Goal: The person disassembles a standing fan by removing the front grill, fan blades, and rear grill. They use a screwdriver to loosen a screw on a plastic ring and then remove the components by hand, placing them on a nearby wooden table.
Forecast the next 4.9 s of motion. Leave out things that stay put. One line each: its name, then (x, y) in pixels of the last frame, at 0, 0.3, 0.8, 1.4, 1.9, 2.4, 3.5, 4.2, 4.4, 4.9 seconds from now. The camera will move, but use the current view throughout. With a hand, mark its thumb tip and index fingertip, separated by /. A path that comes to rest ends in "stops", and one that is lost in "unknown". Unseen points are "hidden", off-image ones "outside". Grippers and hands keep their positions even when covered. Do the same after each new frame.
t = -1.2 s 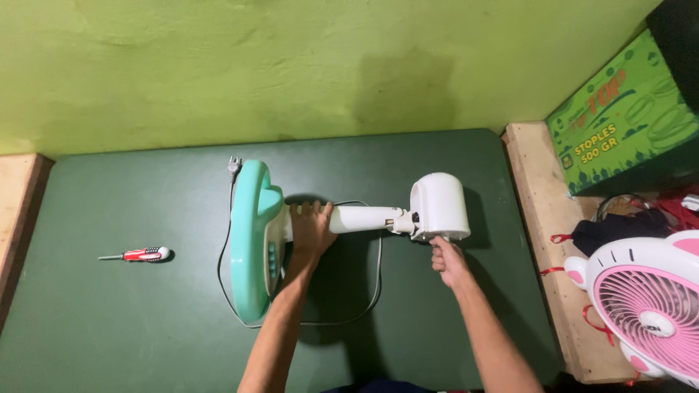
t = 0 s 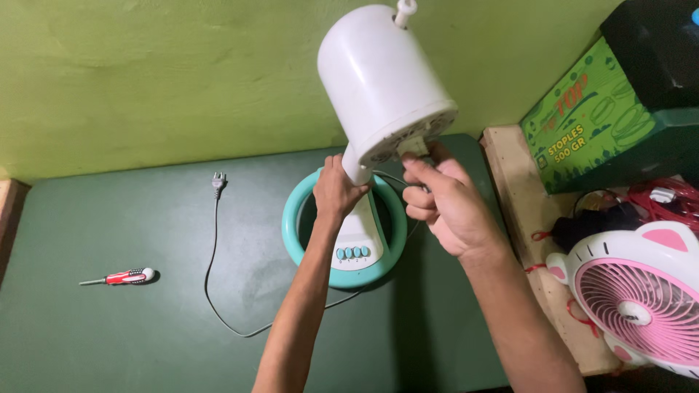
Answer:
white and teal fan body: (358, 169) (355, 169) (345, 174) (330, 185) (327, 190) (313, 186) (261, 230) (261, 230) hidden hidden
left hand: (373, 184)/(349, 159) (369, 188)/(343, 159) (332, 172)/(307, 138) (346, 164)/(275, 82) (335, 158)/(274, 80) (296, 162)/(251, 110) (38, 336)/(41, 324) outside outside outside
right hand: (409, 161)/(411, 152) (396, 152)/(407, 160) (361, 151)/(370, 160) (341, 192)/(364, 88) (327, 188)/(371, 94) (312, 169)/(372, 110) (83, 259)/(88, 257) outside outside outside

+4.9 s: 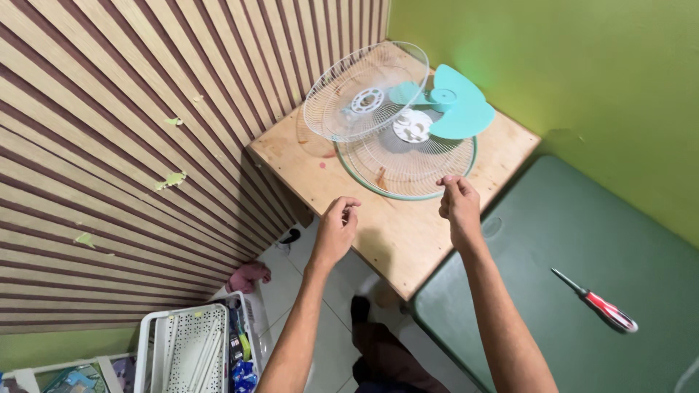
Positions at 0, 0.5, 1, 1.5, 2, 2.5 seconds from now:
white wire rear fan grill: (366, 95) (366, 95) (357, 97) (366, 114) (371, 109) (382, 86)
left hand: (354, 212)/(357, 205) (292, 125)/(296, 117) (290, 105)/(286, 96) (298, 131)/(301, 127) (301, 119)/(299, 112) (297, 70)/(298, 58)
right hand: (449, 177)/(442, 185) (431, 111)/(427, 115) (419, 89)/(422, 93) (404, 98)/(422, 101) (421, 106)/(427, 96) (429, 117)/(440, 108)

